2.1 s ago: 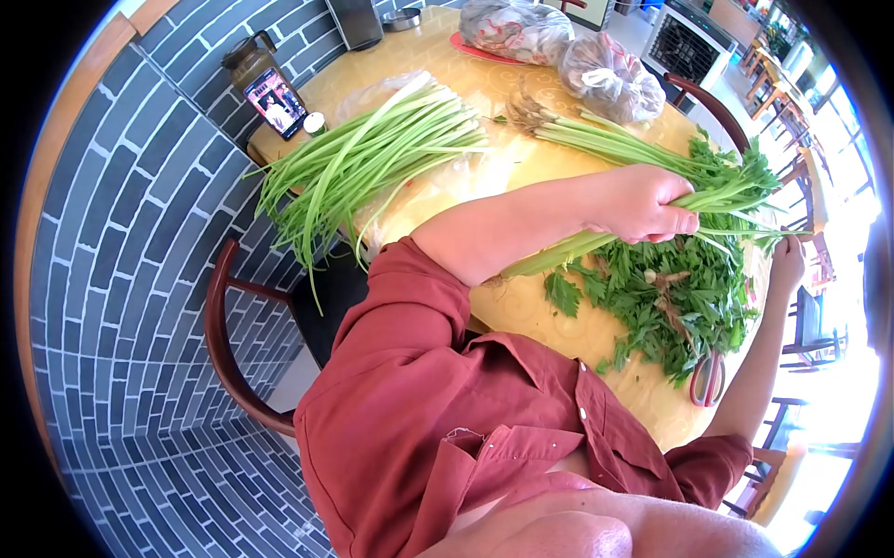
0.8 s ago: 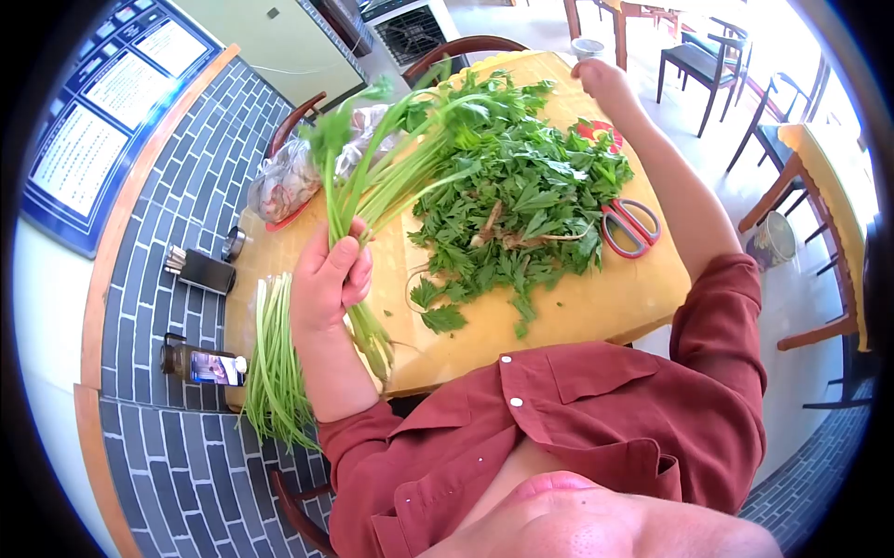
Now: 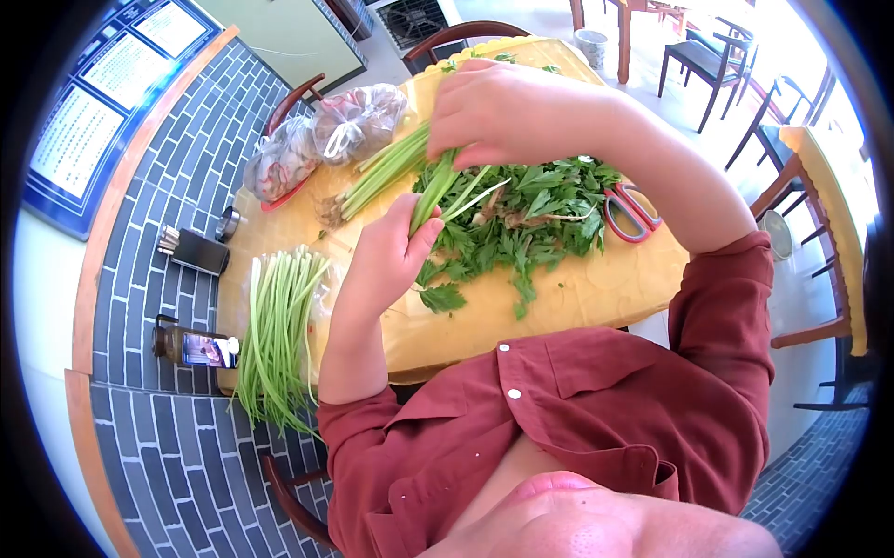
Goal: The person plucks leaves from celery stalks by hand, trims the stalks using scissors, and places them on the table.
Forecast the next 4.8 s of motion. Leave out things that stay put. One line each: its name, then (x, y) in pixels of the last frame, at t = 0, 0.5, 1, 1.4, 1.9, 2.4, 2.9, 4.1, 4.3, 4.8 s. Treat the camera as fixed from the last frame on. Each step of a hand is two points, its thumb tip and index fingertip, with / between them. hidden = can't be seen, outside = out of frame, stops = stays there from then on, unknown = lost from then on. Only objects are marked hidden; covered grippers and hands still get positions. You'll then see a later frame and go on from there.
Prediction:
celery bunch: (423, 206) (429, 212) (436, 199) (442, 199) (386, 198) (390, 198) (397, 200) (411, 194) (389, 199) (383, 206)
left hand: (438, 221)/(428, 213) (446, 220)/(430, 204) (441, 219)/(423, 213) (446, 215)/(427, 213) (402, 210)/(397, 207) (404, 215)/(399, 214) (414, 214)/(405, 210) (420, 216)/(406, 214) (396, 217)/(390, 207) (398, 219)/(398, 219)
right hand: (468, 165)/(446, 150) (480, 195)/(462, 183) (486, 148)/(451, 136) (483, 148)/(474, 142) (491, 112)/(479, 78) (442, 149)/(430, 135) (446, 166)/(430, 146) (468, 94)/(455, 85) (494, 92)/(478, 71) (462, 140)/(461, 115)

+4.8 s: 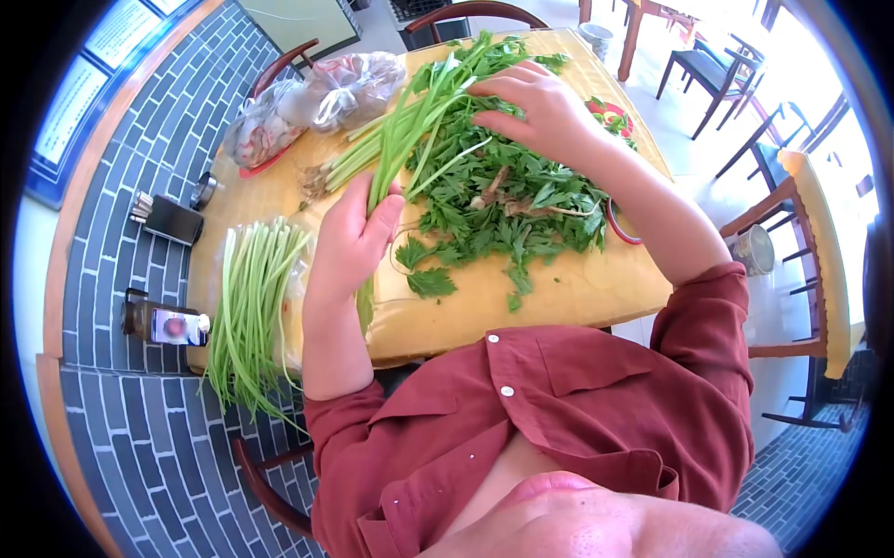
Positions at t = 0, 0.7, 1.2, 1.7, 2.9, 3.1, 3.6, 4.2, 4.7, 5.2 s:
celery bunch: (383, 181) (413, 194) (463, 218) (472, 226) (400, 206) (382, 203) (285, 191) (338, 184) (353, 193) (364, 192)
left hand: (399, 198)/(397, 198) (417, 213)/(400, 203) (442, 244)/(429, 225) (452, 251)/(442, 230) (396, 229)/(377, 216) (383, 224)/(366, 213) (302, 181)/(308, 179) (249, 122)/(266, 113) (335, 170)/(374, 154) (390, 200)/(396, 166)
right hand: (480, 118)/(480, 91) (539, 76)/(532, 62) (534, 155)/(523, 150) (541, 148)/(539, 140) (543, 99)/(529, 90) (540, 87)/(531, 84) (570, 41)/(558, 30) (410, 262)/(393, 182) (418, 238)/(392, 236) (422, 211)/(417, 225)

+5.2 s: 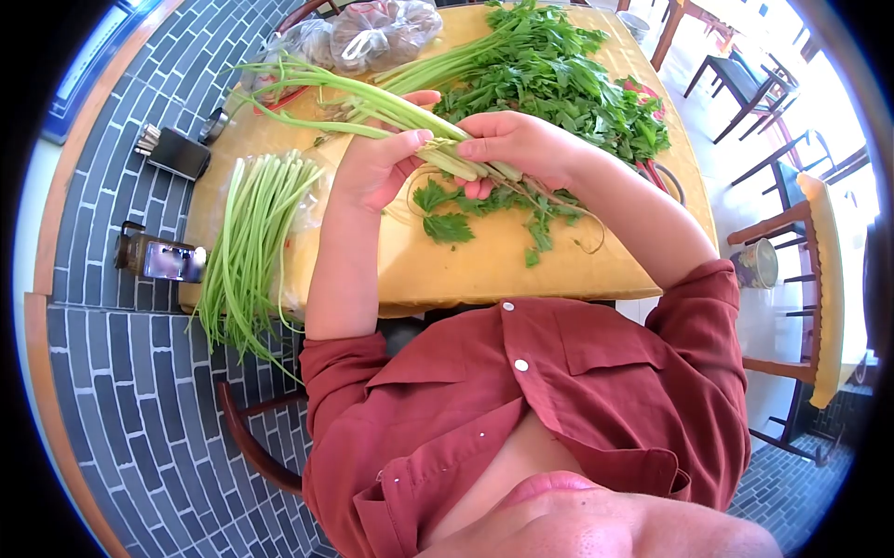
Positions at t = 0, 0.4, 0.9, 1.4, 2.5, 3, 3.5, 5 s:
celery bunch: (398, 119) (402, 113) (407, 107) (403, 113) (405, 110) (406, 113) (413, 118) (414, 134)
left hand: (425, 129)/(434, 99) (427, 127)/(441, 107) (437, 126)/(446, 95) (440, 124)/(455, 96) (459, 136)/(449, 106) (452, 138)/(445, 104) (468, 153)/(457, 95) (459, 136)/(457, 115)
right hand: (457, 144)/(449, 160) (460, 138)/(456, 148) (462, 134)/(461, 141) (459, 138)/(458, 132) (456, 127)/(440, 109) (482, 136)/(453, 100) (478, 139)/(450, 103) (499, 125)/(505, 116)

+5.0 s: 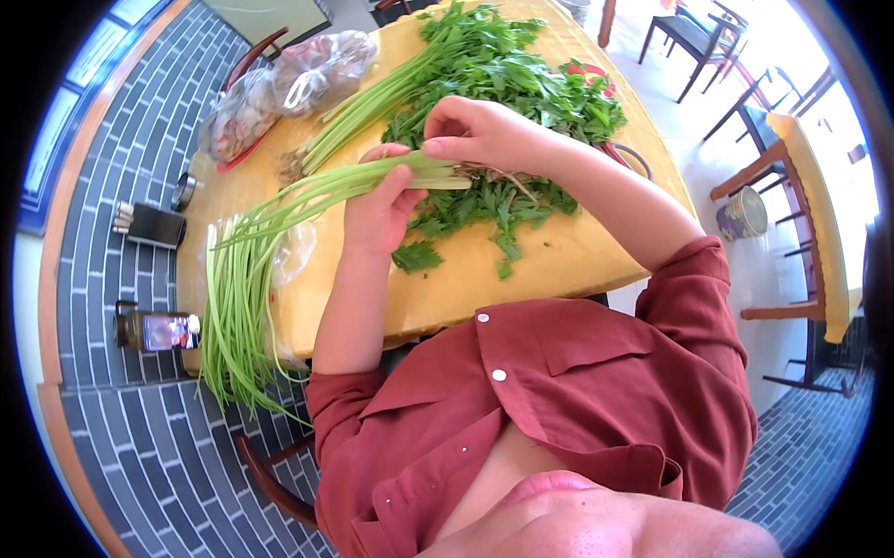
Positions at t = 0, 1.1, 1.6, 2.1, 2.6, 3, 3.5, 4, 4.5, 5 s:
celery bunch: (356, 179) (319, 185) (326, 187) (339, 189) (335, 195) (332, 198) (220, 190) (125, 350) (213, 302) (213, 330)
red-handled scissors: (624, 158) (648, 175) (479, 198) (462, 182) (465, 189) (466, 185) (484, 172) (479, 188) stops
left hand: (401, 169)/(395, 148) (360, 156)/(352, 144) (378, 153)/(367, 139) (395, 150)/(388, 137) (397, 150)/(390, 143) (401, 151)/(395, 144) (266, 123)/(263, 114) (111, 268)/(113, 264) (192, 245)/(205, 231) (193, 251)/(213, 233)
right hand: (435, 150)/(441, 138) (665, 198)/(642, 167) (471, 202)/(468, 187) (444, 178)/(436, 177) (447, 192)/(445, 196) (443, 185)/(454, 199) (467, 164)/(456, 177) (462, 181)/(452, 193) stops

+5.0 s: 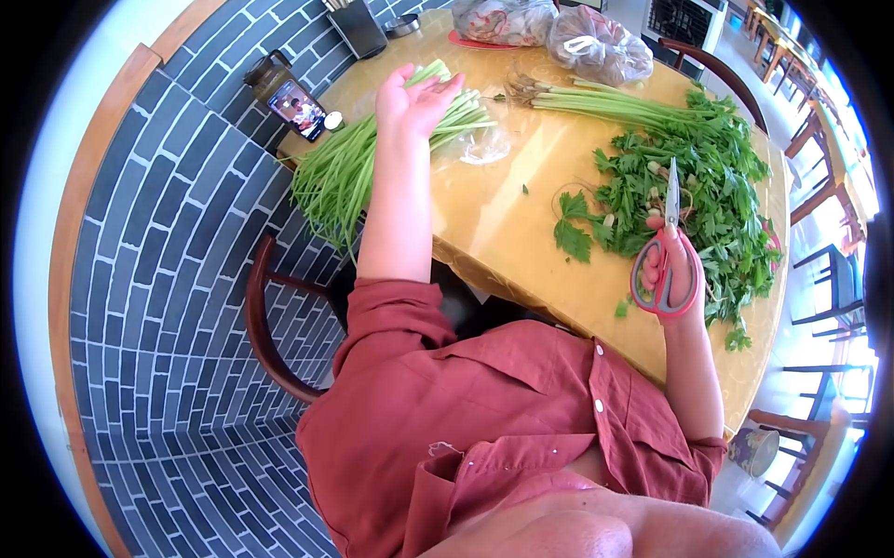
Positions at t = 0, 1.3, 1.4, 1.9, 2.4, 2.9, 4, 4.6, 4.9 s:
red-handled scissors: (669, 244) (670, 273) (662, 286) (651, 291) (653, 293) (647, 285) (664, 300) stops
celery bunch: (622, 106) (622, 106) (622, 106) (657, 109) (679, 81) (694, 65) (652, 134) (788, 62) (824, 124)
left hand: (411, 66)/(434, 72) (450, 139)/(440, 86) (468, 124)/(464, 78) (585, 107)/(592, 89) (618, 73)/(611, 55) (620, 44)/(611, 29) (605, 143)/(599, 143) unknown
right hand: (671, 226)/(650, 224) (660, 287)/(667, 264) (660, 305)/(666, 279) (664, 310)/(660, 283) (666, 307)/(661, 284) (665, 308)/(663, 288) (570, 178)/(575, 152) (644, 181)/(663, 166) (653, 152)/(659, 121)

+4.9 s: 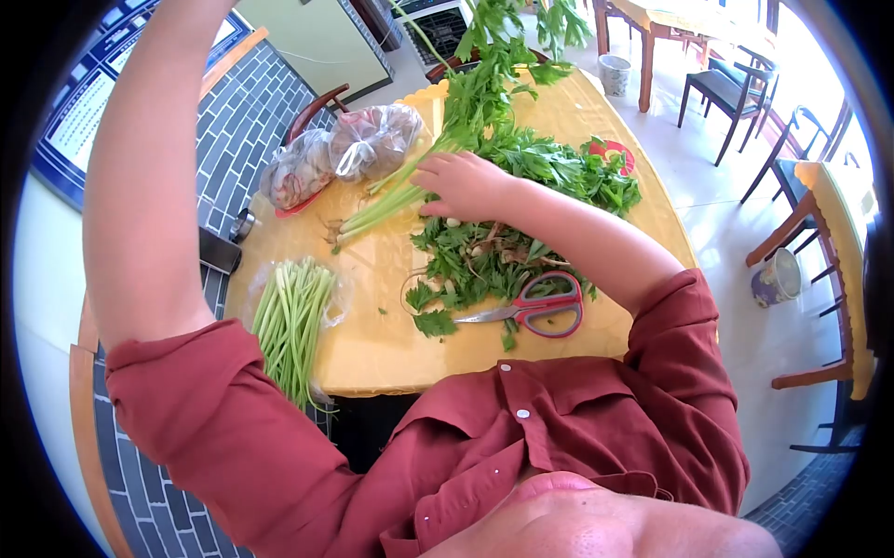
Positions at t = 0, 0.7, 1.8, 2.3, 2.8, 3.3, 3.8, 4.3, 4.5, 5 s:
celery bunch: (496, 35) (385, 11) (409, 58) (316, 39) (302, 71) (308, 92) (326, 83) (338, 78) (304, 68) (300, 92)
left hand: outside (192, 1)/outside (202, 68)/(202, 53) (201, 83)/(186, 84) (195, 112)/(186, 101) (186, 115)/(183, 91) (190, 104)/(191, 76) (165, 107)/(172, 79) (139, 121)/(145, 89) (139, 128)/(147, 93)
right hand: (426, 213)/(418, 181) (452, 140)/(452, 132) (455, 138)/(453, 147) (489, 174)/(479, 153) (417, 95)/(407, 63) (442, 106)/(420, 105) (451, 118)/(437, 137) (496, 113)/(498, 115) (496, 152)/(489, 129) (454, 146)/(440, 147)

